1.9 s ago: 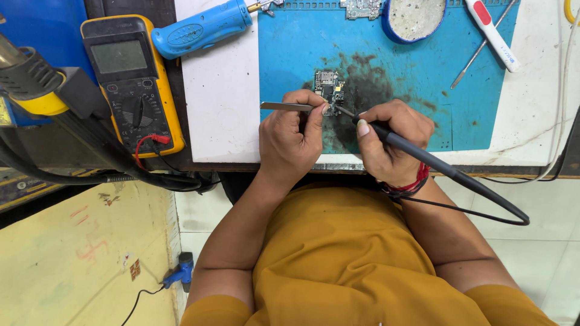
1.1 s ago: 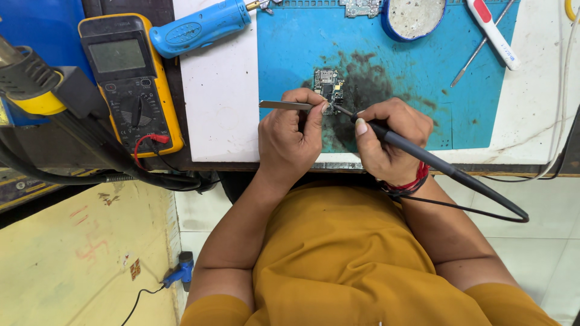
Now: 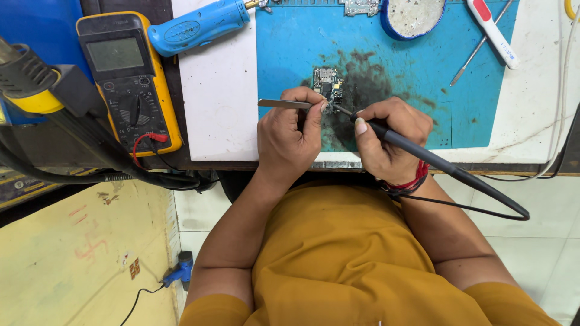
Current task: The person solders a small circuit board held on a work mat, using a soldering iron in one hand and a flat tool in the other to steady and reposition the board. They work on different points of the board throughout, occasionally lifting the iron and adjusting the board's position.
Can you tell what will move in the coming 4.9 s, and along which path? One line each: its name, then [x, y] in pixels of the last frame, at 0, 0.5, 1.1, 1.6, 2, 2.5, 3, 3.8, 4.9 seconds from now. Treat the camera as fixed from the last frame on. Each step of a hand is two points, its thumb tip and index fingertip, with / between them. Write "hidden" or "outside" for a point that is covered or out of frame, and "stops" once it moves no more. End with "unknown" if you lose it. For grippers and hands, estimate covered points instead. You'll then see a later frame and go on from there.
black soldering iron: [412, 148] [413, 147] [411, 146] [353, 123] [339, 98] [366, 136] [355, 143] [369, 137] [399, 160]
small circuit board: [327, 89] [327, 89] [327, 89] [325, 86] [323, 84] [339, 88] [344, 90] [338, 89] [338, 89]
left hand: [323, 102]/[316, 101] [323, 102]/[316, 101] [322, 102]/[316, 99] [320, 97]/[313, 94] [318, 93]/[311, 90] [322, 99]/[316, 95] [324, 96]/[316, 91] [323, 95]/[315, 92] [324, 103]/[317, 100]
right hand: [361, 118]/[365, 116] [361, 117]/[365, 115] [360, 117]/[365, 115] [341, 115]/[341, 79] [328, 110]/[336, 57] [343, 132]/[356, 109] [336, 140]/[338, 122] [348, 123]/[360, 95] [358, 131]/[366, 128]

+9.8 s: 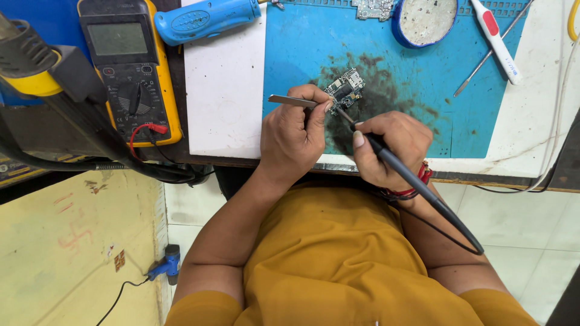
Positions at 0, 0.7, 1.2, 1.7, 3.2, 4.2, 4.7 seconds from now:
black soldering iron: [394, 162] [391, 165] [392, 162] [390, 162] [396, 163] [380, 169] [382, 169]

